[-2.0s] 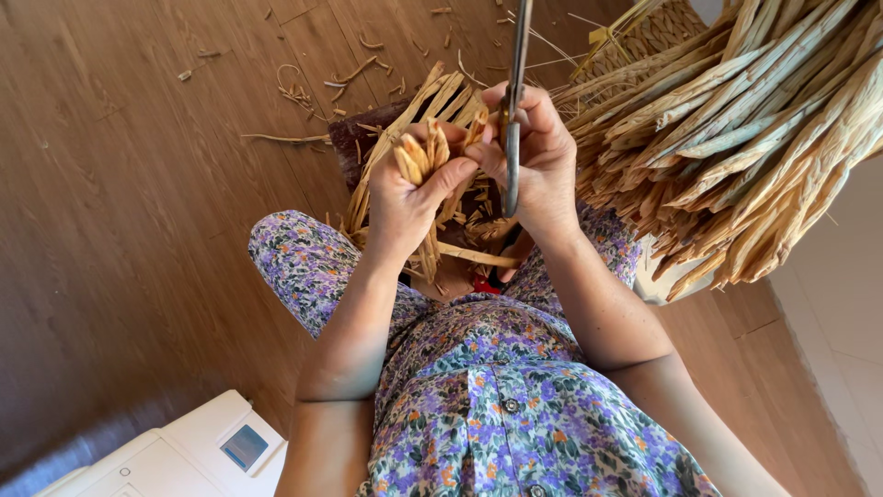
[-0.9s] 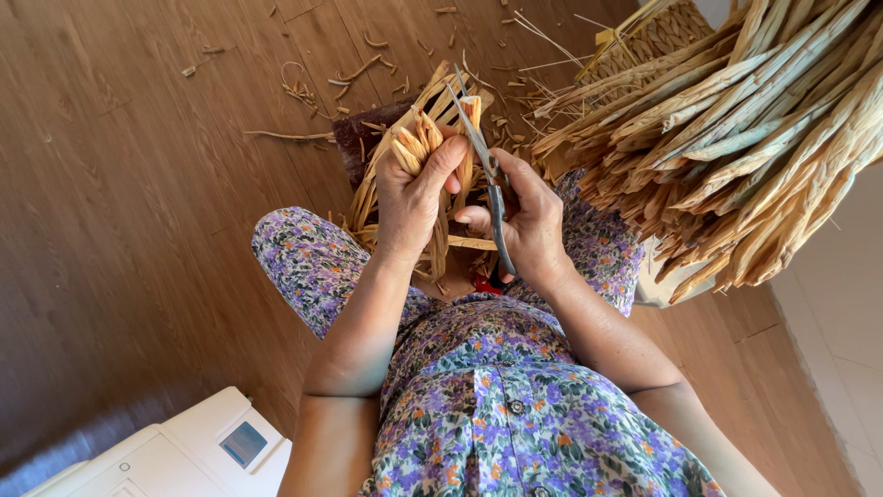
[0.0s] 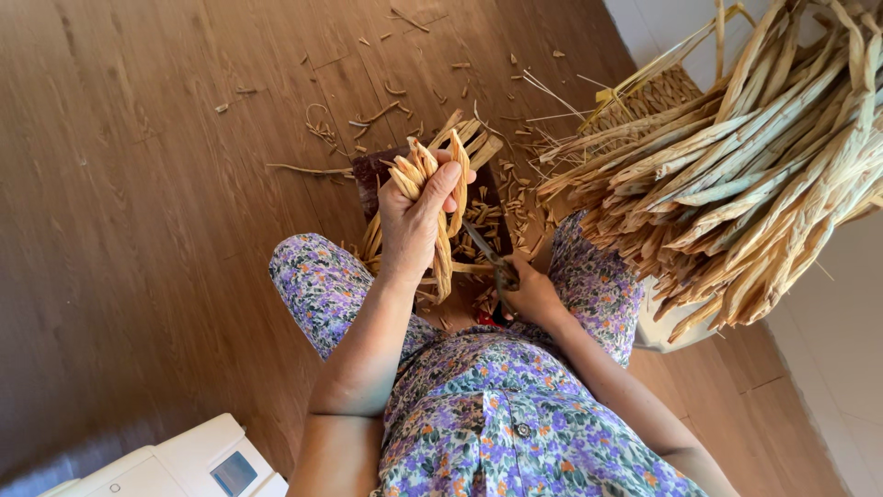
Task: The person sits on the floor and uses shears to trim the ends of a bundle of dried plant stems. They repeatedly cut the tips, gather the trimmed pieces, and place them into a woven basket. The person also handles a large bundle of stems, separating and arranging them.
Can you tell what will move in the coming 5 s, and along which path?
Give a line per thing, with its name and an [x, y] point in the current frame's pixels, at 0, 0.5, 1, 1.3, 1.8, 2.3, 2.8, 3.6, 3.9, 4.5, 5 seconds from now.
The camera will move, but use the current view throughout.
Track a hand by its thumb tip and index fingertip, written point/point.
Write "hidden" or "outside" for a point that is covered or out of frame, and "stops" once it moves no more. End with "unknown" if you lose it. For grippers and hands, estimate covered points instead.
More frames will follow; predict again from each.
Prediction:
metal shears: [497, 262] [500, 268] [498, 227] [499, 197] [523, 199] [546, 205] [555, 186] [498, 215] [499, 218] [508, 223] [548, 215]
small bundle of dried stems: [428, 191] [433, 209] [440, 224] [417, 219] [449, 221] [455, 220] [445, 220] [438, 219] [444, 220] [451, 218] [386, 170]
single dried stem: [469, 268] [464, 269] [481, 239] [472, 212] [500, 197] [506, 199] [500, 199] [479, 182] [482, 183] hidden hidden
left hand: [451, 167]/[458, 163] [458, 187]/[469, 179] [465, 208]/[479, 204] [446, 200]/[448, 189] [490, 219]/[482, 201] [494, 217]/[488, 206] [485, 218]/[485, 212] [466, 204]/[469, 193] [475, 206]/[476, 205] [483, 206]/[481, 203] [406, 122]/[408, 114]
right hand: [496, 288]/[500, 266] [481, 256]/[485, 254] [473, 231]/[487, 217] [483, 214]/[498, 180] [499, 211]/[540, 153] [507, 210]/[531, 171] [507, 204]/[524, 162] [460, 260]/[502, 195] [461, 262]/[505, 201] [470, 248]/[492, 215] [519, 229]/[528, 219]

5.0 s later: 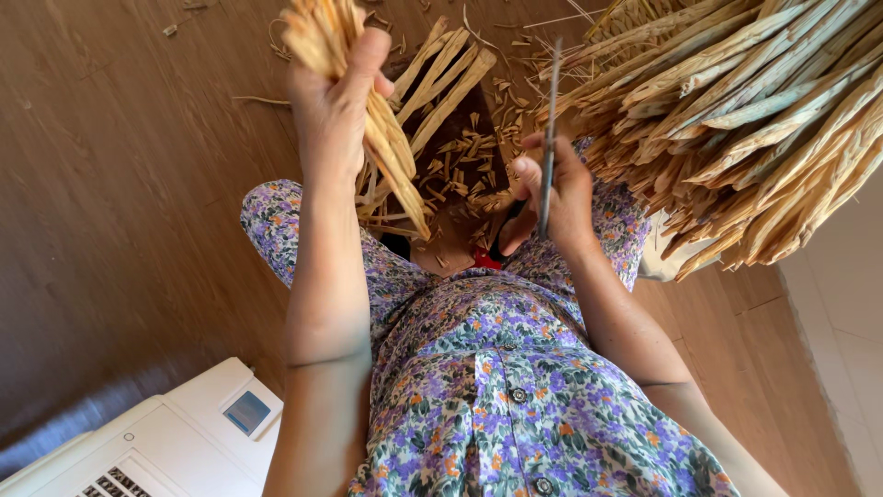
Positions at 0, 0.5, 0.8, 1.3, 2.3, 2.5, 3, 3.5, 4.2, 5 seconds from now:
metal shears: [549, 142] [520, 160] [527, 154] [558, 98] [584, 73] [582, 73] [579, 66] [565, 74] [479, 137] [489, 143]
small bundle of dried stems: [356, 97] [436, 106] [437, 126] [410, 165] [410, 149] [417, 145] [424, 148] [417, 135] [410, 137] [420, 135]
single dried stem: [448, 101] [448, 101] [481, 58] [456, 108] [462, 184] [473, 179] [471, 160] [456, 98] [428, 100] hidden
left hand: [373, 31]/[376, 21] [459, 63]/[443, 59] [458, 95]/[442, 80] [440, 145]/[430, 134] [452, 137]/[450, 126] [460, 144]/[456, 128] [467, 147]/[465, 126] [453, 125]/[456, 124] [440, 113]/[437, 101] [455, 110]/[456, 102]
right hand: [516, 161]/[526, 148] [498, 178]/[507, 166] [505, 173]/[515, 161] [510, 131]/[535, 91] [503, 134]/[535, 54] [495, 129]/[527, 60] [485, 142]/[527, 53] [491, 146]/[527, 62] [440, 205]/[484, 121] [449, 190]/[484, 151]

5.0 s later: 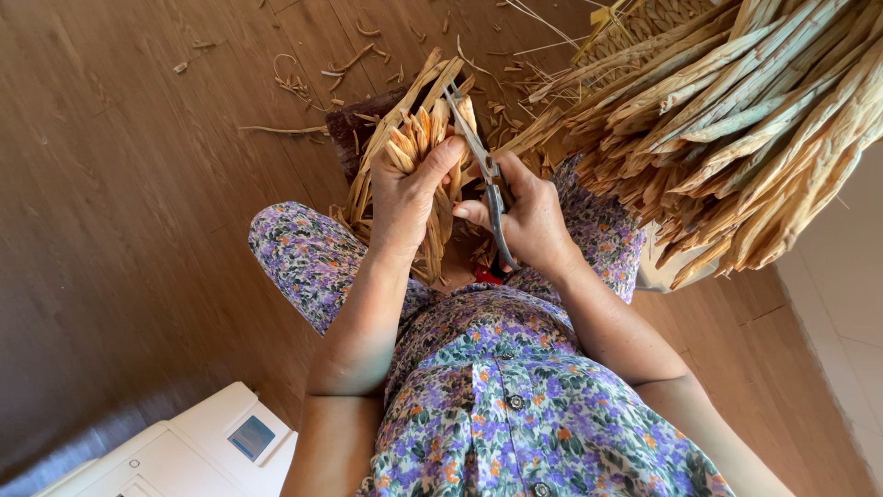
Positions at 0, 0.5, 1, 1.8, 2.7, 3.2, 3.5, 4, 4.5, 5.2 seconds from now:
metal shears: [487, 168] [520, 141] [495, 157] [480, 160] [491, 186] [520, 142] [520, 132] [466, 168] [469, 175] [501, 171]
small bundle of dried stems: [425, 163] [411, 152] [391, 168] [409, 179] [404, 179] [419, 186] [421, 183] [405, 171] [415, 171] [428, 192]
single dried stem: hidden [467, 169] [461, 193] [463, 208] [445, 136] [469, 148] [465, 145] hidden hidden hidden
left hand: [456, 141]/[456, 133] [433, 137]/[434, 144] [417, 151]/[409, 131] [433, 152]/[432, 146] [432, 158]/[431, 144] [457, 178]/[455, 163] [448, 169]/[451, 157] [431, 153]/[426, 128] [441, 157]/[442, 149] [462, 187]/[464, 174]
right hand: [452, 211]/[482, 175] [487, 174]/[498, 161] [478, 165]/[500, 155] [488, 181]/[490, 148] [457, 181]/[476, 159] [463, 167]/[494, 121] [469, 166]/[493, 119] [438, 222]/[468, 163] [441, 218]/[466, 189] [476, 188]/[476, 178]

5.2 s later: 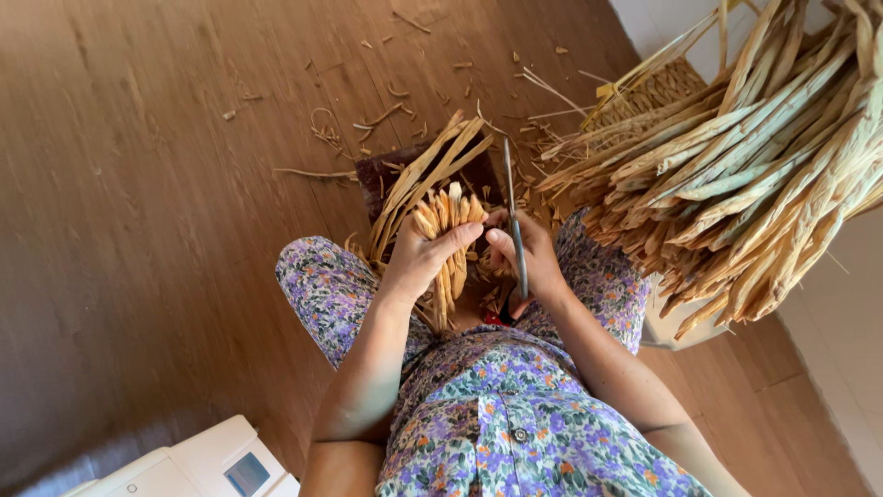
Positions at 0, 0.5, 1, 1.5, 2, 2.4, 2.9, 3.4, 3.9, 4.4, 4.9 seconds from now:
metal shears: [513, 218] [508, 243] [507, 249] [513, 267] [512, 259] [511, 257] [513, 242] [517, 231] [518, 232] [507, 202] [547, 147]
small bundle of dried stems: [447, 232] [440, 251] [441, 284] [447, 316] [456, 299] [456, 295] [388, 213] [434, 184] [448, 213] [416, 227] [431, 239]
single dried stem: [455, 166] [455, 166] [455, 166] [455, 166] [455, 166] [455, 166] [455, 166] [455, 166] [473, 157] [442, 164] [479, 182]
left hand: [478, 229]/[480, 218] [473, 251]/[476, 229] [475, 286]/[478, 266] [481, 319]/[482, 309] [487, 304]/[491, 285] [486, 298]/[488, 282] [398, 174]/[394, 174] [451, 146]/[443, 145] [462, 168]/[447, 161] [432, 200]/[424, 194] [456, 224]/[450, 211]
right hand: [491, 232]/[490, 224] [485, 246]/[490, 245] [481, 256]/[489, 245] [483, 266]/[489, 259] [484, 252]/[488, 246] [482, 249]/[484, 243] [488, 230]/[493, 221] [491, 220]/[495, 213] [493, 220]/[497, 213] [479, 215]/[488, 195] [496, 170]/[515, 138]

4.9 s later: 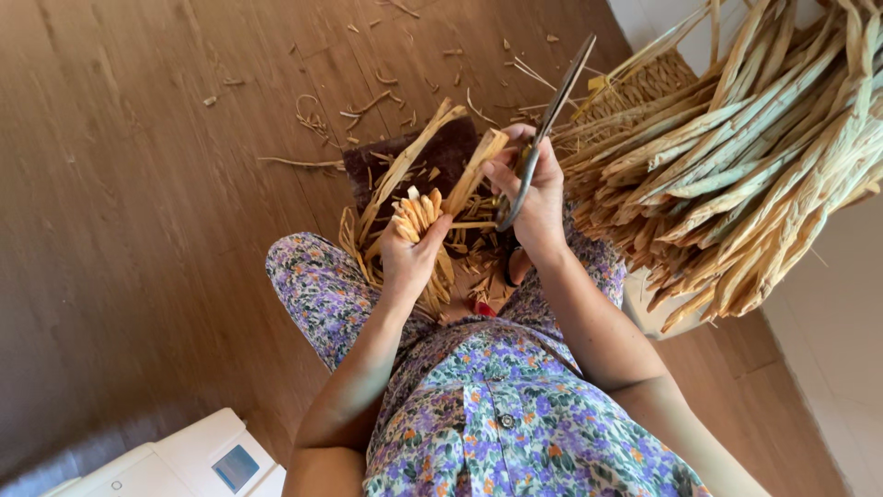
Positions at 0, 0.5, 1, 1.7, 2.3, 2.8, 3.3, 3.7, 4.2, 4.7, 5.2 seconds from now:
metal shears: [538, 141] [519, 142] [523, 156] [476, 204] [469, 205] [478, 209] [489, 189] [485, 197] [467, 193] [460, 190] [519, 166]
small bundle of dried stems: [422, 232] [431, 205] [430, 208] [407, 207] [410, 205] [416, 206] [421, 219] [407, 220] [405, 204] [411, 212] [402, 208]
single dried stem: [470, 174] [467, 167] [470, 172] [440, 168] [446, 167] hidden hidden hidden hidden hidden hidden
single dried stem: [472, 225] [472, 225] [472, 225] hidden hidden hidden [471, 214] [462, 212] [446, 204] [443, 204] [451, 185]
left hand: [447, 217]/[441, 204] [462, 192]/[444, 174] [466, 204]/[462, 186] [430, 193]/[427, 173] [438, 195]/[431, 171] [443, 196]/[440, 182] [452, 215]/[450, 202] [441, 212]/[439, 194] [430, 191]/[426, 173] [441, 202]/[432, 181] [434, 203]/[427, 186]
right hand: [487, 163]/[506, 132] [467, 181]/[490, 140] [464, 188]/[491, 148] [444, 257]/[473, 192] [437, 257]/[470, 196] [448, 242]/[470, 216] [477, 206]/[492, 192] [487, 217]/[494, 185] [471, 211]/[467, 176] [470, 204]/[461, 173] [466, 194]/[486, 159]

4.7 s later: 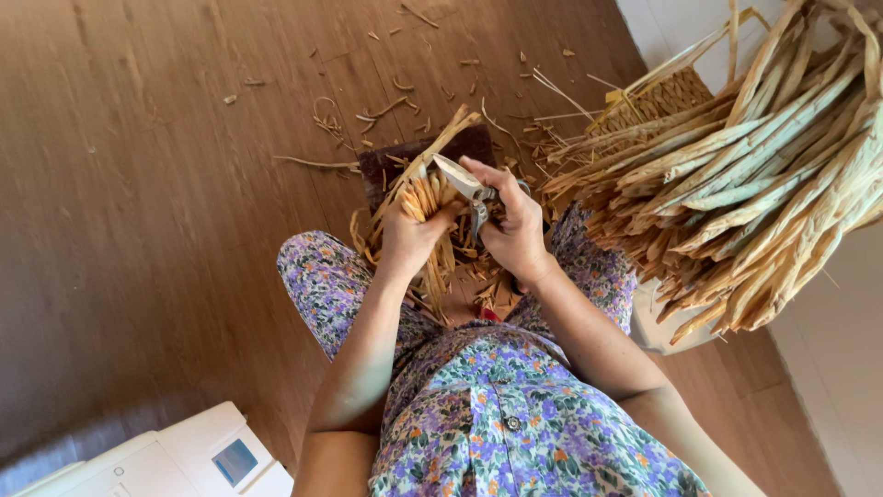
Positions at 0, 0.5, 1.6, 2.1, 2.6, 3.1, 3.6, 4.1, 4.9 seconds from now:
metal shears: [476, 195] [536, 173] [484, 207] [467, 210] [469, 212] [529, 188] [523, 181] [482, 219] [521, 194]
single dried stem: [459, 207] [469, 189] [445, 173] hidden hidden hidden hidden hidden hidden
left hand: [456, 205]/[449, 185] [451, 206]/[444, 190] [438, 194]/[435, 177] [442, 195]/[439, 182] [445, 193]/[440, 177] [462, 207]/[462, 189] [451, 204]/[449, 189] [441, 203]/[434, 178] [444, 204]/[439, 184]
right hand: [485, 209]/[478, 177] [483, 199]/[504, 165] [450, 248]/[472, 201] [439, 253]/[460, 214] [439, 248]/[454, 219] [478, 211]/[499, 192] [475, 221]/[495, 176] [457, 261]/[471, 225] [476, 227]/[492, 189]

